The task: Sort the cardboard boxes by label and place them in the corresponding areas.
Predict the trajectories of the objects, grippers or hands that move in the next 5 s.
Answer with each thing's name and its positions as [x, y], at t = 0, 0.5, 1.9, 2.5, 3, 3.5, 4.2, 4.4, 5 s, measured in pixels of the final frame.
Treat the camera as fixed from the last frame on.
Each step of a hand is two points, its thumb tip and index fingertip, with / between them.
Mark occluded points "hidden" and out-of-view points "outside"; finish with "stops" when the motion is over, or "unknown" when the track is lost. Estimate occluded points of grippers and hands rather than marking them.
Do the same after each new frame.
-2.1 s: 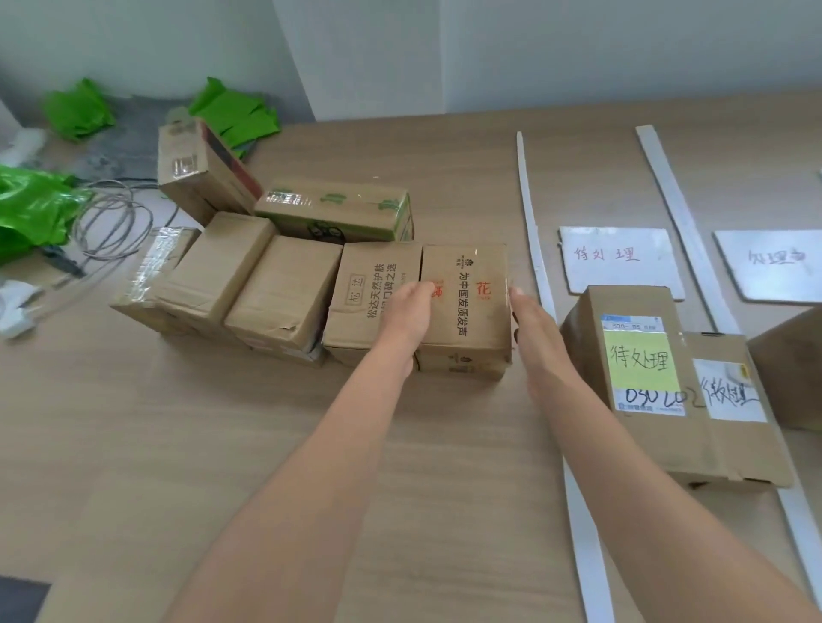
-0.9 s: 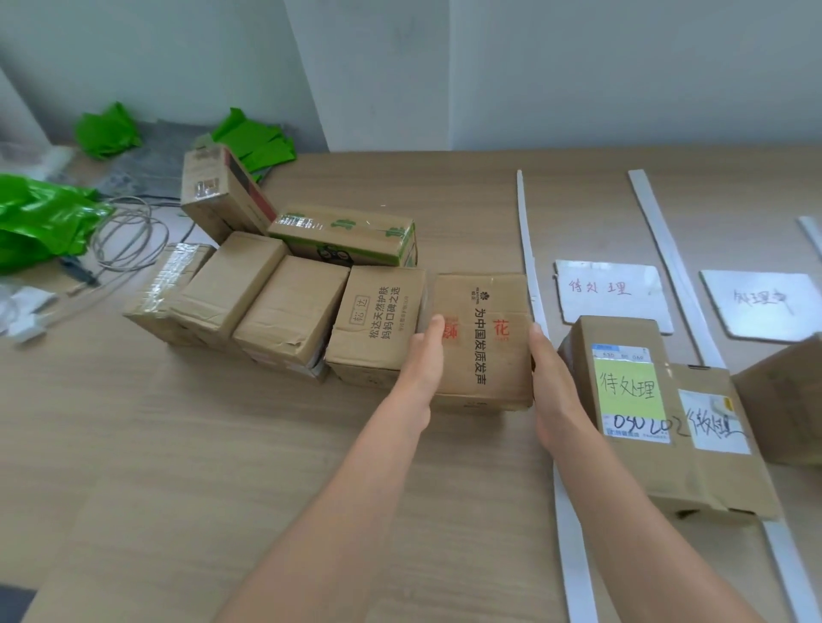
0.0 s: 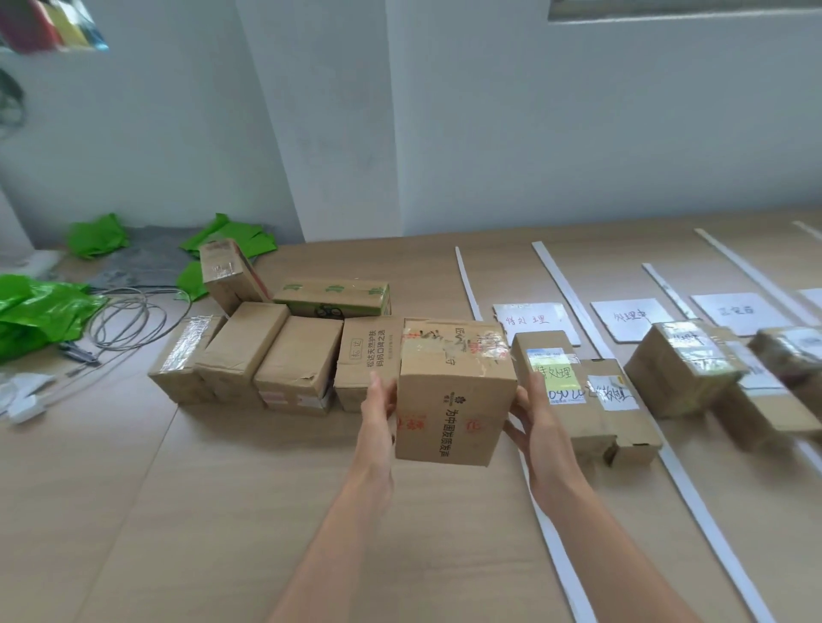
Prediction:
cardboard box with red stamps and green note: [453, 392] [456, 415] [596, 502] [633, 527] [620, 525] [634, 521] stops
left hand: [375, 378]/[414, 376] [362, 387]/[411, 390] [543, 497]/[582, 488] [605, 517]/[629, 516] [593, 521]/[624, 522] [559, 488]/[542, 484] [365, 385]/[364, 387] [342, 357]/[348, 357] [352, 335]/[352, 348]
right hand: [537, 375]/[488, 375] [547, 399]/[501, 406] [711, 514]/[643, 493] [715, 512]/[680, 525] [699, 518]/[666, 522] [706, 471]/[674, 463] [462, 388]/[458, 384] [429, 365]/[428, 366] [400, 334]/[391, 345]

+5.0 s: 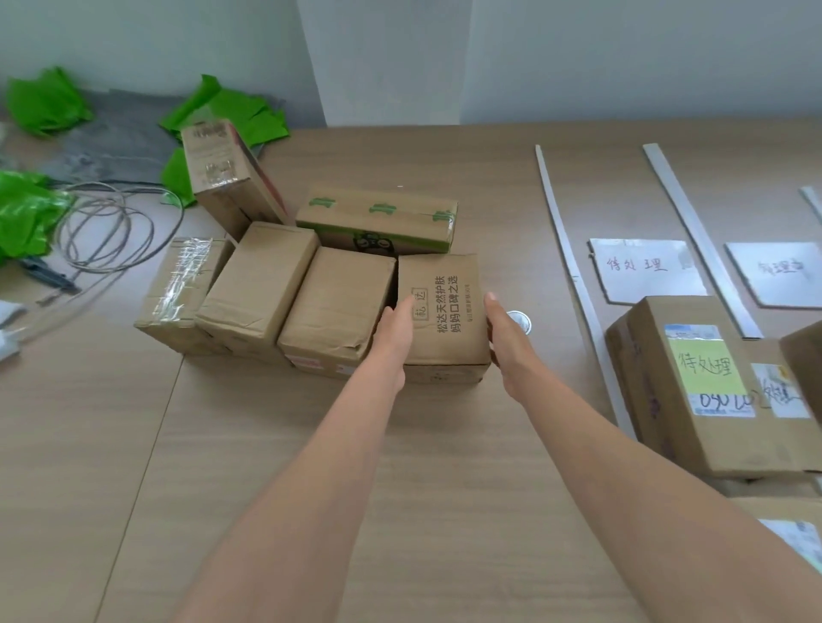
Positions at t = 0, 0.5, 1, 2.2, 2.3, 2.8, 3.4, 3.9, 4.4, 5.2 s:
cardboard box with black print and green note: [442, 316] [482, 339] [551, 429] [607, 523] [618, 526] outside outside outside outside outside
left hand: [418, 292]/[411, 301] [409, 309]/[442, 322] [454, 435]/[520, 429] [538, 558]/[601, 529] [559, 563]/[625, 538] outside outside outside outside outside
right hand: [488, 293]/[465, 302] [566, 318]/[516, 319] [731, 444]/[613, 412] outside/[690, 517] outside/[694, 512] outside outside outside outside outside

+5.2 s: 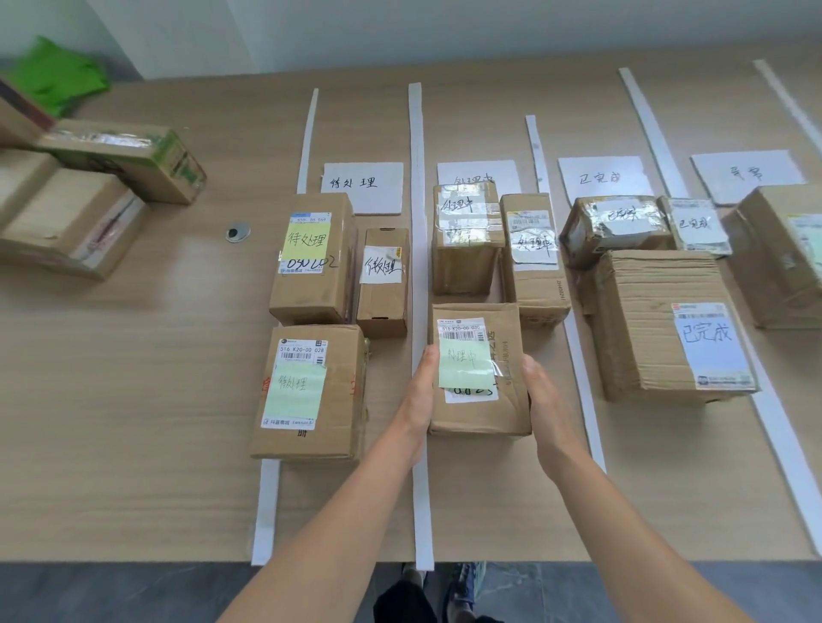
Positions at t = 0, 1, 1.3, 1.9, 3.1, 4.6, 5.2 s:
cardboard box with white tape and 处理中 label: [74, 221] [74, 221] [74, 221] [74, 221] [87, 221] [42, 280] [39, 285]
left hand: [435, 352]/[464, 354] [240, 339]/[274, 323] [21, 378]/[95, 358] outside [19, 183]/[28, 198] outside outside
right hand: [525, 355]/[500, 350] [348, 328]/[347, 300] [127, 369]/[132, 350] outside/[26, 317] [80, 203]/[109, 210] [38, 248]/[21, 252] [23, 264]/[22, 261]

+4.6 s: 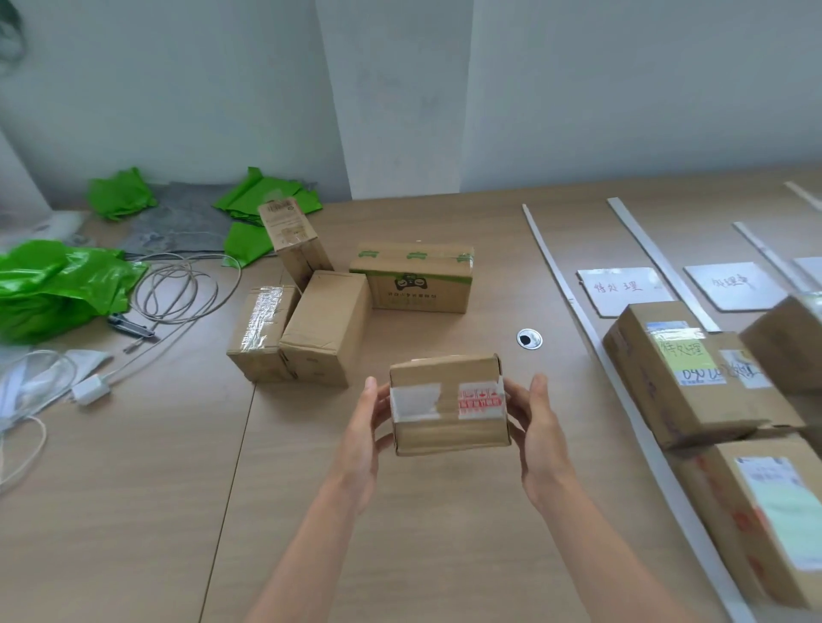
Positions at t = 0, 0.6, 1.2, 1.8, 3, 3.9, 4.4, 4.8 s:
cardboard box with white tape and 处理中 label: [448, 405] [455, 412] [577, 430] outside outside outside outside outside
left hand: [371, 381]/[410, 386] [380, 395]/[411, 389] [513, 404]/[557, 398] outside outside outside outside outside
right hand: [538, 378]/[489, 381] [531, 396]/[490, 390] [681, 446]/[625, 419] outside outside outside outside outside

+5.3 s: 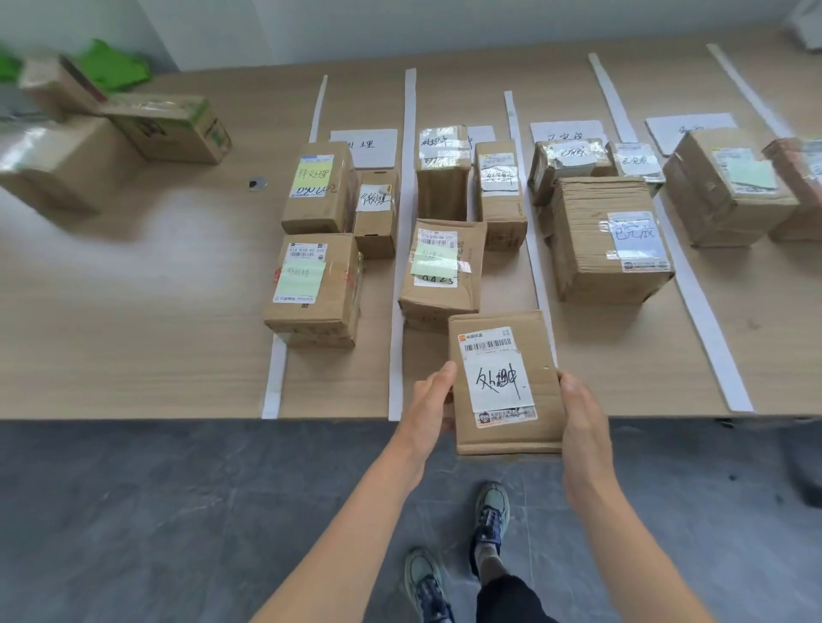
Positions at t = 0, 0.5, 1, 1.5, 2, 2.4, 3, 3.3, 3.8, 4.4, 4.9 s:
cardboard box with white tape and 处理中 label: [506, 383] [466, 375] [469, 355] [465, 329] stops
oblong cardboard box with white 异常 label: [80, 163] [80, 163] [80, 163] [80, 163] [80, 163] [80, 163] [80, 163] [80, 163] [80, 163] [78, 161] [49, 159]
left hand: [452, 366]/[473, 374] [422, 355]/[446, 362] [427, 337]/[449, 341] [425, 308]/[444, 313] [361, 256]/[371, 259] [140, 250]/[187, 252] outside/[21, 230] outside outside [25, 117]/[64, 146] outside/[4, 132]
right hand: [568, 379]/[542, 370] [519, 365]/[509, 358] [518, 341]/[512, 335] [507, 311]/[503, 308] [482, 245]/[465, 238] [250, 245]/[239, 239] [31, 216]/[74, 207] outside/[29, 177] outside/[36, 141] [58, 128]/[95, 139] [22, 128]/[77, 148]

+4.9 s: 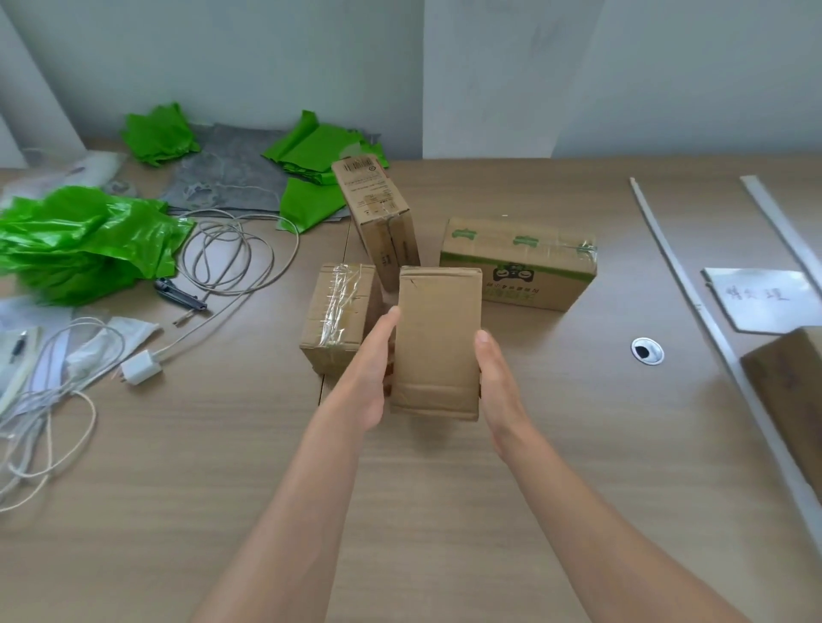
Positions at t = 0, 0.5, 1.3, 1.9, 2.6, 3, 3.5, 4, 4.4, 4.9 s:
oblong cardboard box with white 异常 label: [437, 343] [587, 453] [742, 574] outside outside outside outside outside outside outside
left hand: [403, 308]/[419, 322] [490, 433]/[552, 434] [657, 527]/[683, 521] outside unknown
right hand: [480, 328]/[471, 324] [764, 481]/[640, 443] outside outside unknown

